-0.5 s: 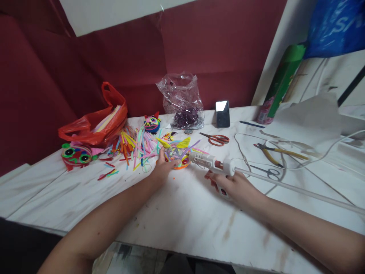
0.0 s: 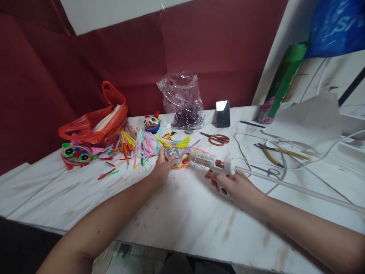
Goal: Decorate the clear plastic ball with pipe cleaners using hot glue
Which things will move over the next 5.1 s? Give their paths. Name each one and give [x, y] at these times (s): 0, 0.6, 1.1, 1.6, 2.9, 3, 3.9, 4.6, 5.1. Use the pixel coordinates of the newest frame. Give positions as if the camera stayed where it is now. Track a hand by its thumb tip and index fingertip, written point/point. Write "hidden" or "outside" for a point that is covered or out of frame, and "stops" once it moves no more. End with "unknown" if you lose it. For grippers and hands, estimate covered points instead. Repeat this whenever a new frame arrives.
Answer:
right hand: [210, 174]/[212, 185] [210, 176]/[212, 187] [211, 174]/[213, 187] [209, 176]/[209, 186] [234, 175]/[232, 173] [216, 161]/[209, 161] [193, 157]/[195, 162] [193, 160]/[198, 162] [188, 162]/[193, 165]

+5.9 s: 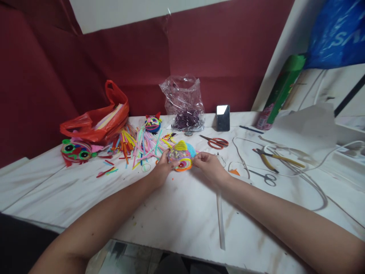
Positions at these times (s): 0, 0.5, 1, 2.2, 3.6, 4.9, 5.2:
clear plastic ball decorated with pipe cleaners: [181, 157] [181, 154] [179, 155] [180, 155] [177, 154] [180, 148] [179, 147]
left hand: [180, 160]/[173, 148] [183, 163]/[172, 148] [184, 163]/[168, 148] [186, 167]/[171, 148] [182, 160]/[167, 144] [183, 161]/[171, 146] [183, 163]/[166, 144]
right hand: [192, 160]/[195, 163] [191, 160]/[195, 165] [186, 164]/[191, 170] [189, 163]/[197, 165] [194, 156]/[192, 163] [192, 162]/[190, 153] [195, 160]/[193, 149]

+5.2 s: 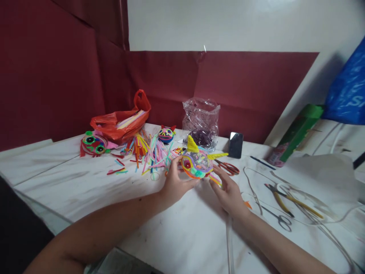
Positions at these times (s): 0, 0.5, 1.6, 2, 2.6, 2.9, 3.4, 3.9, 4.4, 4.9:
clear plastic ball decorated with pipe cleaners: [196, 163] [201, 162] [192, 164] [190, 166] [196, 172] [197, 172] [191, 168] stops
left hand: [199, 180]/[185, 157] [199, 185]/[186, 156] [195, 175]/[180, 155] [194, 172]/[180, 155] [199, 180]/[187, 160] [202, 183]/[187, 160] [197, 177]/[182, 155] [194, 174]/[180, 156] [196, 178]/[183, 156] [191, 172]/[179, 155]
right hand: [210, 180]/[208, 168] [211, 179]/[212, 167] [204, 192]/[195, 177] [204, 189]/[196, 176] [201, 184]/[208, 164] [201, 184]/[208, 164] [217, 173]/[217, 183] [210, 178]/[214, 189] [210, 180]/[209, 183] [209, 182]/[208, 182]

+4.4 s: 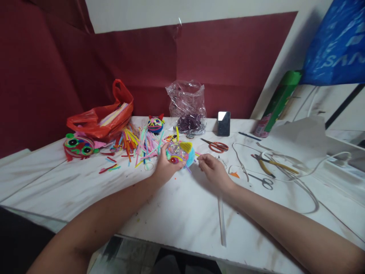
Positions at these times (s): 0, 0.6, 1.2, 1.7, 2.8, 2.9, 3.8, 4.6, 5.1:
clear plastic ball decorated with pipe cleaners: [180, 154] [178, 153] [176, 152] [180, 155] [185, 160] stops
white hot glue gun: [222, 165] [222, 165] [221, 173] [228, 169] [223, 183] stops
left hand: [185, 162]/[171, 143] [180, 157]/[167, 143] [179, 155]/[167, 144] [183, 159]/[170, 146] [191, 167]/[178, 149] stops
right hand: [198, 161]/[198, 163] [198, 163]/[197, 163] [230, 175]/[233, 175] [231, 180]/[229, 179] [224, 190]/[220, 191] [224, 190]/[220, 191] [223, 191]/[222, 193] [223, 190]/[222, 194] [222, 191]/[218, 191]

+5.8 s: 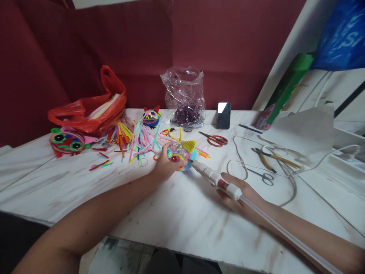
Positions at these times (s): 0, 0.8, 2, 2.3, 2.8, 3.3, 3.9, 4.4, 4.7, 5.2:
right hand: [221, 188]/[217, 190] [219, 193]/[216, 193] [219, 192]/[217, 192] [219, 191]/[216, 190] [219, 190]/[218, 192] [219, 190]/[218, 193] [218, 192]/[218, 195] stops

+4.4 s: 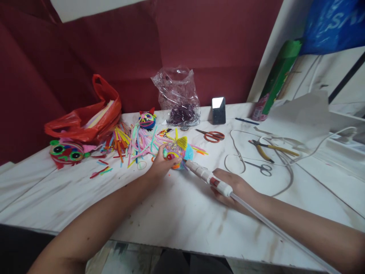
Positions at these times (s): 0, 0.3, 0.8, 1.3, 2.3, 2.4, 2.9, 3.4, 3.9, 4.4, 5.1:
right hand: [214, 189]/[214, 190] [214, 190]/[214, 191] [215, 189]/[215, 191] [216, 188]/[216, 190] [215, 185]/[214, 188] [215, 186]/[213, 188] [214, 183]/[212, 185] [215, 182]/[212, 183] [215, 184]/[212, 185] [216, 186]/[212, 187] [213, 188]/[211, 190]

